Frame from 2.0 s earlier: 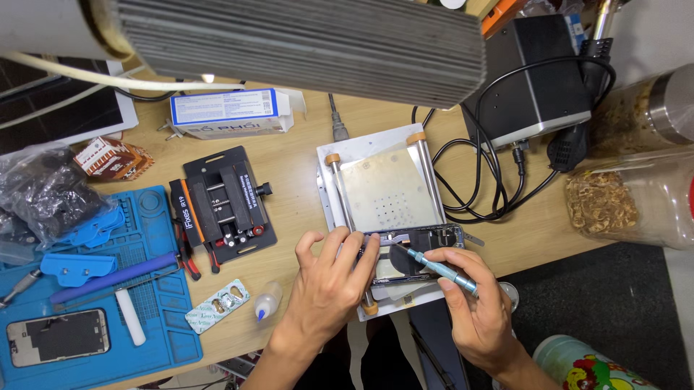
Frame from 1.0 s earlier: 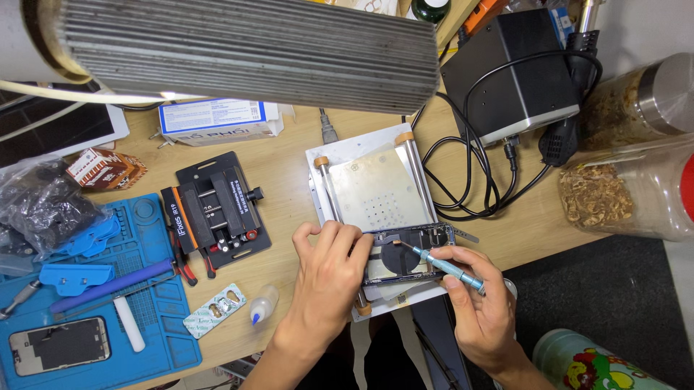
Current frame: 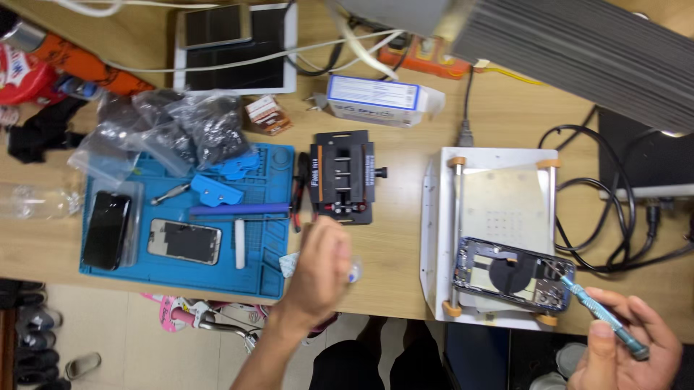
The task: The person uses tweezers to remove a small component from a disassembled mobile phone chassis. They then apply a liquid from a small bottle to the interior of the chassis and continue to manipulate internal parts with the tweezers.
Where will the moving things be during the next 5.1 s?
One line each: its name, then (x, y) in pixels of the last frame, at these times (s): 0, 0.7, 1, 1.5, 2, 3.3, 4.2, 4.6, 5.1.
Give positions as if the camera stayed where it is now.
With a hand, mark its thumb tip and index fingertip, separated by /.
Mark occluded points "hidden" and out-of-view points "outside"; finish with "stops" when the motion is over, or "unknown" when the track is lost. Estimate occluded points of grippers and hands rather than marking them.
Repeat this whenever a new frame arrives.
light blue precision screwdriver: (599, 311) (642, 310) (600, 284) (602, 277) (604, 269) (604, 269) (624, 311) (634, 332) (414, 271)
curved metal tweezers: (594, 286) (594, 286) (594, 286) (587, 279) hidden (596, 278) (606, 306) (671, 319) (517, 279)
left hand: (344, 246)/(344, 247) (438, 264)/(432, 257) (466, 290)/(462, 283) (458, 272)/(451, 267) (345, 237)/(343, 236) (316, 252)/(310, 235) (469, 306)/(475, 239) (433, 297)/(424, 255) (414, 300)/(407, 289)
right hand: (600, 321)/(631, 314) (622, 308)/(635, 307) (590, 295)/(598, 291) (558, 303)/(565, 280) (557, 285)/(556, 266) (590, 290)/(596, 284) (569, 315)/(580, 295) (639, 316)/(647, 312) (474, 304)/(478, 277)

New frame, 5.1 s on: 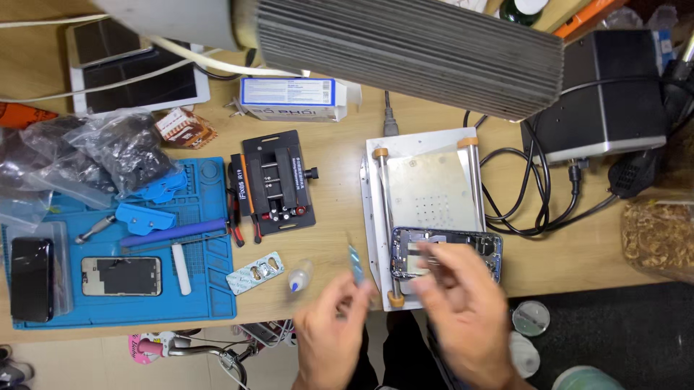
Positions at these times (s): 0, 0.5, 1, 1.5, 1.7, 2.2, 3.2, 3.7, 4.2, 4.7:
open blue phone chassis: (447, 252) (447, 252) (448, 246) (453, 248) (451, 246) (448, 247) (450, 243) (451, 239) (451, 241) (448, 244)
light blue precision screwdriver: (356, 263) (332, 201) (365, 196) stops
curved metal tweezers: (436, 265) (459, 273) (432, 260) (433, 256) (434, 254) (431, 243) (439, 242) (433, 238) (463, 260) (510, 227)
left hand: (366, 290)/(358, 279) (343, 213)/(327, 211) (417, 280)/(418, 206) (421, 273)/(417, 189) (417, 278)/(410, 188) (416, 279)/(391, 182) (420, 276)/(387, 183) (412, 262)/(408, 194) (415, 264)/(404, 206) (410, 266)/(387, 268)
right hand: (420, 285)/(421, 257) (455, 280)/(460, 259) (429, 269)/(434, 250) (428, 261)/(433, 244) (430, 259)/(437, 245) (433, 255)/(437, 237) (437, 250)/(441, 231) (432, 250)/(438, 233) (460, 270)/(465, 254) (491, 233)/(494, 208)

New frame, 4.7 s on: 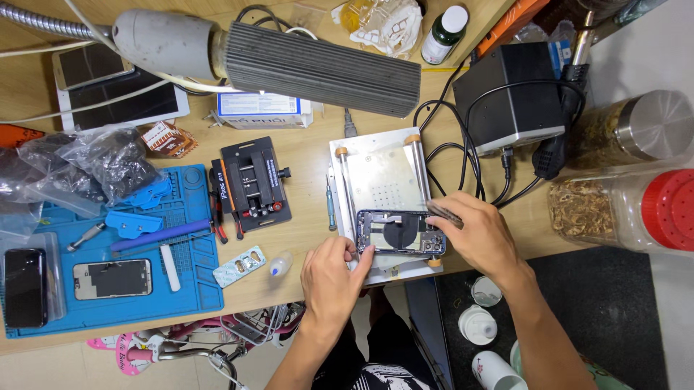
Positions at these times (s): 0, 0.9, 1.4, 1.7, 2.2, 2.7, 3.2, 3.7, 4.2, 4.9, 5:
open blue phone chassis: (401, 233) (458, 230) (459, 232) (457, 233) (393, 211) stops
curved metal tweezers: (444, 214) (528, 241) (531, 245) (529, 248) (453, 235) (451, 220) (430, 192) (422, 194) (412, 188) (424, 188) (426, 186)
left hand: (369, 251)/(351, 254) (398, 263)/(402, 235) (375, 284)/(385, 262) (375, 283)/(382, 260) (383, 256)/(376, 235) (391, 231)/(389, 209) (381, 218)/(394, 192) stops
right hand: (430, 220)/(431, 201) (504, 246)/(498, 239) (508, 247)/(500, 242) (505, 249)/(498, 244) (429, 229)/(428, 223) (449, 222)/(449, 208) (431, 201)/(428, 183) (422, 201)/(418, 183) (414, 197)/(413, 178) (418, 192)/(411, 176) (420, 191)/(413, 174)

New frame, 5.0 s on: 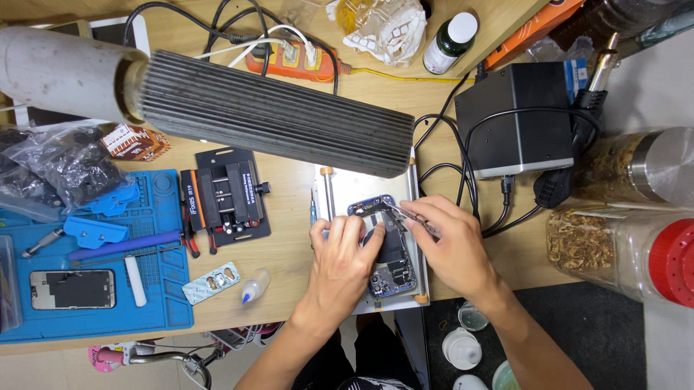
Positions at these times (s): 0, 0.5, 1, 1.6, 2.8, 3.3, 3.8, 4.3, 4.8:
right hand: (409, 224)/(404, 205) (411, 224)/(408, 207) (412, 236)/(411, 216) (412, 228)/(411, 212) (419, 240)/(417, 221) (417, 237)/(418, 220) (416, 241)/(414, 223) (417, 246)/(414, 225) (424, 232)/(422, 217)

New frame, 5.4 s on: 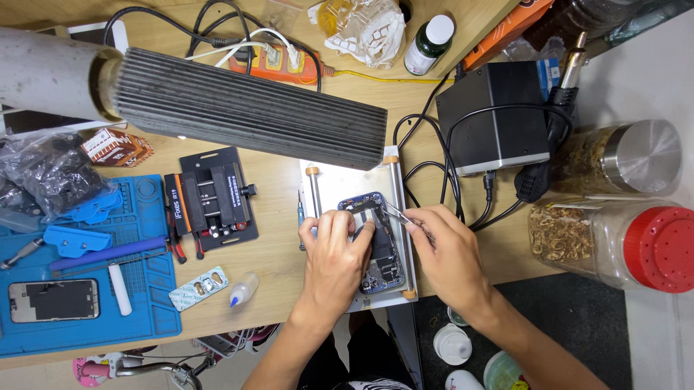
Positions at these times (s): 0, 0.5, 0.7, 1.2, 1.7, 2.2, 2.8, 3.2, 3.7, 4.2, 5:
curved metal tweezers: (410, 221) (407, 227) (406, 228) (403, 232) (406, 233) (405, 233) (406, 233) (404, 232) (405, 234) (403, 238) (383, 242)
left hand: (369, 241)/(371, 221) (365, 244)/(369, 224) (365, 238)/(367, 220) (354, 221)/(361, 198) (361, 225)/(363, 201) (369, 220)/(363, 203) (354, 226)/(358, 201) (355, 221)/(359, 195) (358, 220)/(362, 193) (366, 210)/(365, 198) (369, 201)/(360, 195)
right hand: (410, 227)/(407, 212) (411, 235)/(409, 218) (409, 237)/(408, 221) (408, 242)/(406, 226) (408, 239)/(408, 225) (408, 240)/(408, 226) (407, 240)/(408, 225) (407, 241)/(407, 226) (406, 242)/(407, 227) (404, 245)/(405, 230) (353, 274)/(398, 231)

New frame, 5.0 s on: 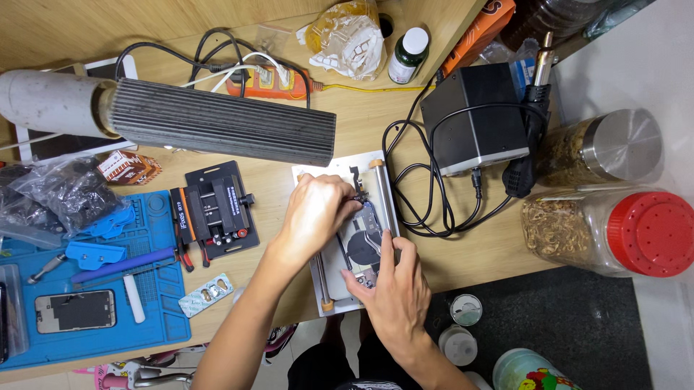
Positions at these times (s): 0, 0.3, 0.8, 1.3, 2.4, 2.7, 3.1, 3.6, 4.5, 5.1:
curved metal tweezers: (375, 245) (375, 244) (374, 245) (372, 246) (371, 247) (371, 249) (371, 249) (412, 258) (376, 254) (380, 253)
left hand: (359, 205)/(350, 201) (352, 213)/(351, 212) (354, 215)/(352, 208) (354, 215)/(350, 213) (354, 217)/(353, 206) (353, 211)/(347, 205) (348, 207)/(340, 203) (352, 254)/(342, 242) (348, 253)/(343, 241) (349, 247)/(342, 243)
right hand: (348, 276)/(389, 234) (349, 273)/(389, 233) (348, 272)/(388, 234) (348, 272)/(387, 233) (349, 273)/(388, 235) (347, 272)/(388, 234) (348, 272)/(388, 235) (394, 246)/(400, 225) (368, 245)/(366, 221) (376, 236)/(370, 220)

